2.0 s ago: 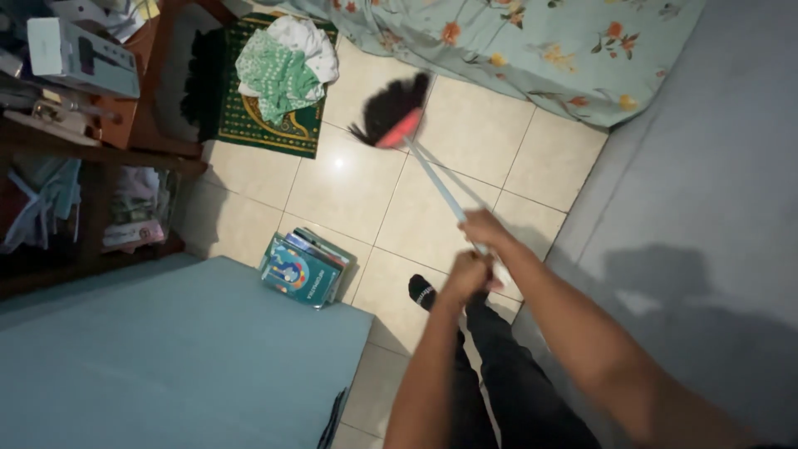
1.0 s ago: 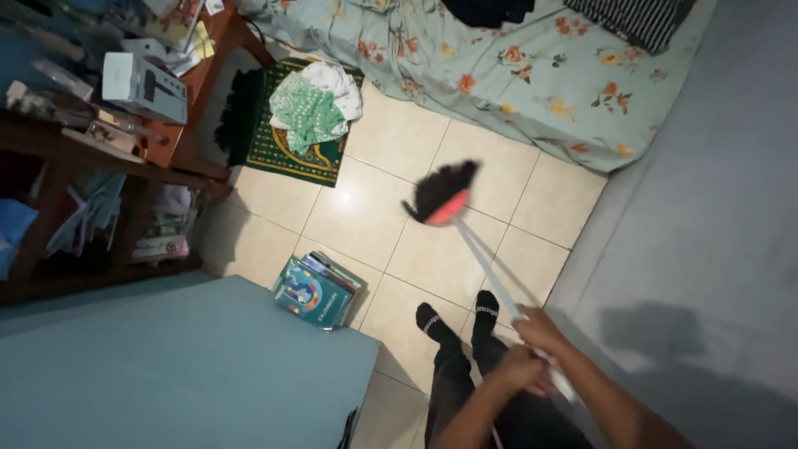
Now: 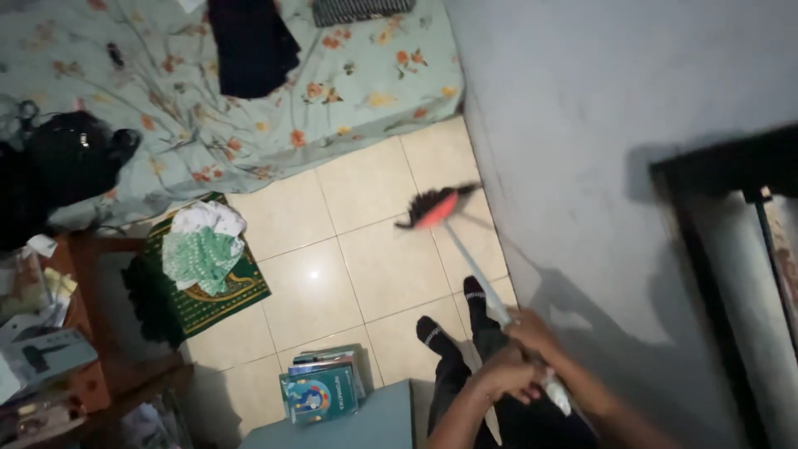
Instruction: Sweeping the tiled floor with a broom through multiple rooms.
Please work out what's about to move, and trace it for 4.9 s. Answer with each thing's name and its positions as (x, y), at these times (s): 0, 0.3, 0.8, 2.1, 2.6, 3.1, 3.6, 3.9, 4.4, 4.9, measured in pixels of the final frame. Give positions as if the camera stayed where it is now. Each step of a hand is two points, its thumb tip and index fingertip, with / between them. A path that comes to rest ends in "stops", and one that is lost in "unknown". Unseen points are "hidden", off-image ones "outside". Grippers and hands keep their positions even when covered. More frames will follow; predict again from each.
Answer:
broom with red head, black bristles and pale handle: (471, 264) (473, 189) (499, 278) (498, 249) (452, 304) (302, 396) (221, 448) (252, 400) (264, 335) (310, 347)
left hand: (548, 374)/(546, 372) (525, 280)/(521, 290) (563, 380)/(553, 390) (555, 342)/(554, 339) (528, 361)/(528, 367) (369, 410)/(375, 386) (273, 386)/(270, 396) (281, 349)/(283, 357) (288, 304)/(304, 311) (369, 349)/(370, 351)
right hand: (505, 326)/(506, 313) (492, 244)/(497, 232) (521, 336)/(519, 336) (518, 301)/(522, 310) (491, 317)/(501, 318) (362, 351)/(367, 344) (262, 402)/(250, 396) (283, 360)/(278, 353) (320, 285)/(314, 276) (360, 342)/(357, 332)

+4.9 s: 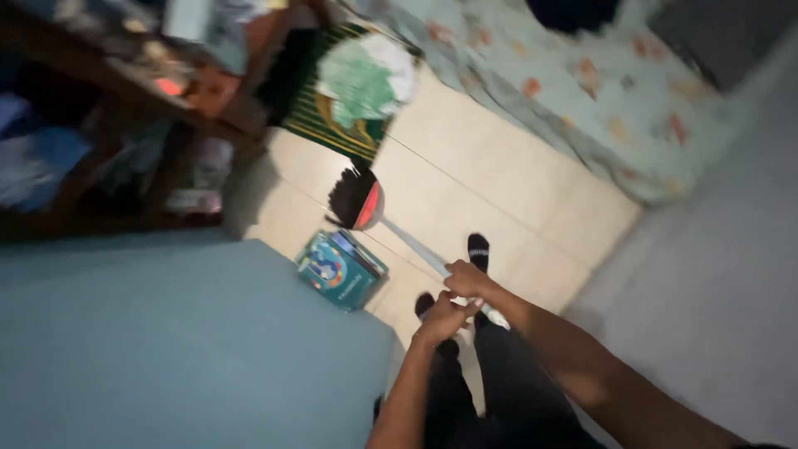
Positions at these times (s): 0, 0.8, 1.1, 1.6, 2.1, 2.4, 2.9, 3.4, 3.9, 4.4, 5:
broom with red head, black bristles and pale handle: (416, 247) (581, 322) (600, 319) (543, 442) (526, 393) outside outside outside outside outside outside
left hand: (481, 306)/(461, 301) (592, 425)/(573, 388) (582, 420)/(569, 396) outside outside outside outside outside outside outside outside
right hand: (450, 283)/(447, 272) (573, 371)/(561, 373) (570, 359)/(566, 357) outside (489, 423)/(491, 417) outside outside outside outside outside outside

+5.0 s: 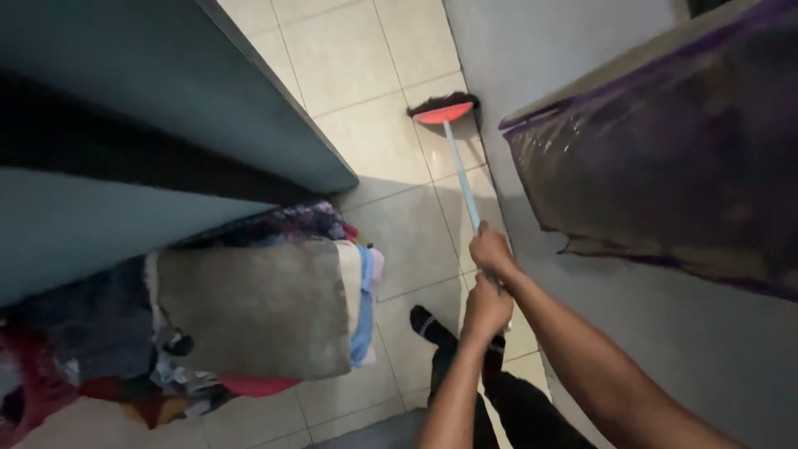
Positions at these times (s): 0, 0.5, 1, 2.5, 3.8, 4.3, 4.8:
broom with red head, black bristles and pale handle: (464, 183) (506, 315) (485, 257) (494, 410) (433, 439) outside (473, 403)
left hand: (507, 286)/(491, 280) (556, 439)/(533, 412) (540, 361)/(533, 353) outside outside outside outside
right hand: (481, 240)/(481, 234) (514, 365)/(518, 353) (495, 306)/(496, 294) (482, 431)/(496, 438) (443, 410)/(444, 403) (463, 411)/(468, 405) (475, 372)/(485, 368)

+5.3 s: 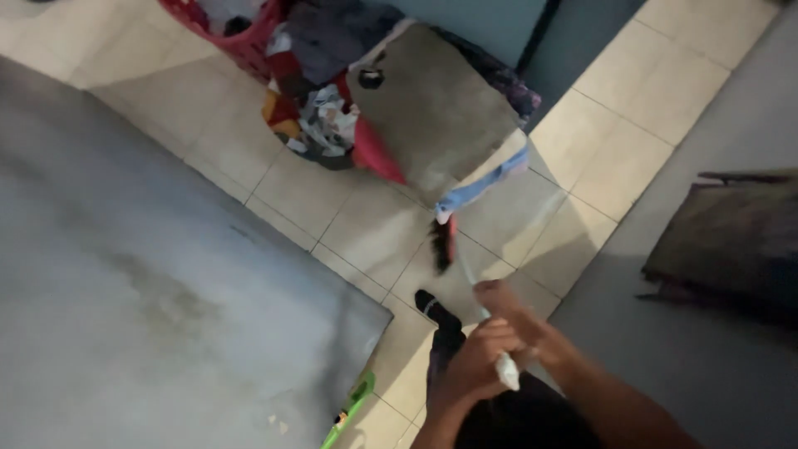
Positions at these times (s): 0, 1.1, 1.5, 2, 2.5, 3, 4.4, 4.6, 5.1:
broom with red head, black bristles and pale handle: (469, 277) (324, 253) (338, 244) (228, 177) (210, 161) (139, 129) (108, 76) (59, 54) (22, 17)
left hand: (529, 351)/(508, 357) (326, 275)/(332, 292) (295, 271)/(303, 275) (211, 153)/(222, 166) (180, 138)/(198, 147) (125, 105)/(135, 110) (69, 27)/(81, 42) (18, 9)/(29, 24) outside
right hand: (475, 292)/(474, 293) (354, 258)/(360, 263) (361, 266)/(357, 254) (261, 202)/(271, 210) (208, 169)/(215, 178) (186, 142)/(191, 151) (138, 69)/(142, 79) (104, 64)/(111, 74) (73, 41)/(82, 51)

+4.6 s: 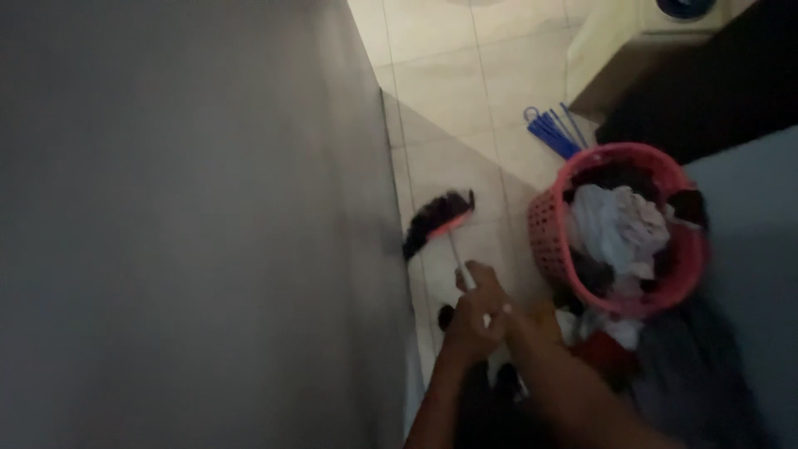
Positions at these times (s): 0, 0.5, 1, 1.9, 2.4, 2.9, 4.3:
broom with red head, black bristles and pale handle: (460, 264) (468, 215) (443, 108) (411, 17) (436, 36) outside outside
left hand: (509, 308)/(500, 320) (514, 244)/(512, 250) (495, 121)/(488, 130) outside outside/(442, 9) outside outside
right hand: (468, 246)/(464, 257) (467, 212)/(463, 222) (451, 142)/(443, 151) (423, 54)/(424, 62) (449, 86)/(445, 93) outside outside

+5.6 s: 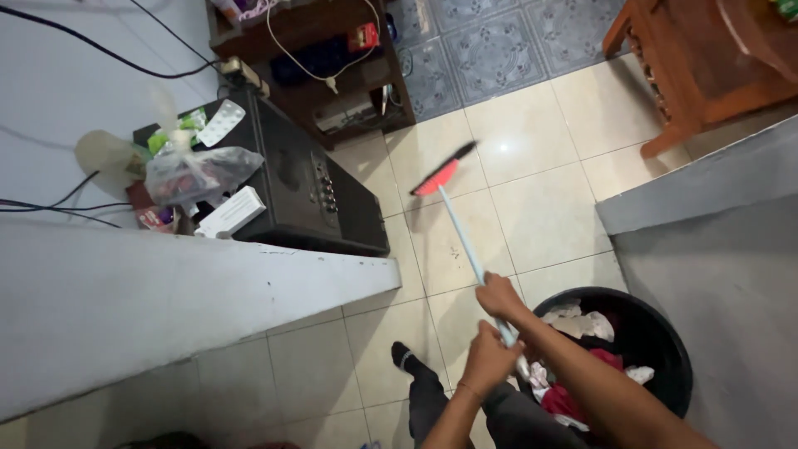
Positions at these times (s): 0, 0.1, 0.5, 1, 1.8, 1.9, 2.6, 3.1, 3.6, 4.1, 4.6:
broom with red head, black bristles and pale handle: (464, 241) (451, 243) (484, 315) (470, 238) (571, 276) (582, 276) (581, 283) (536, 307) (559, 299) (529, 310) (504, 331)
left hand: (527, 347)/(503, 332) (510, 336)/(492, 334) (537, 378)/(536, 394) (498, 317)/(497, 326) (558, 373)/(545, 370) (554, 362)/(544, 361) (563, 385)/(547, 386) (551, 408)/(537, 410) (544, 385)/(534, 383) (536, 415)/(518, 416) (512, 406)/(500, 404)
right hand: (481, 288)/(485, 285) (471, 285)/(472, 282) (505, 347)/(508, 352) (479, 277)/(475, 274) (554, 315)/(552, 316) (560, 309)/(557, 309) (558, 319)/(555, 323) (526, 348)/(523, 347) (541, 330)/(537, 333) (519, 345)/(517, 347) (497, 357)/(499, 363)

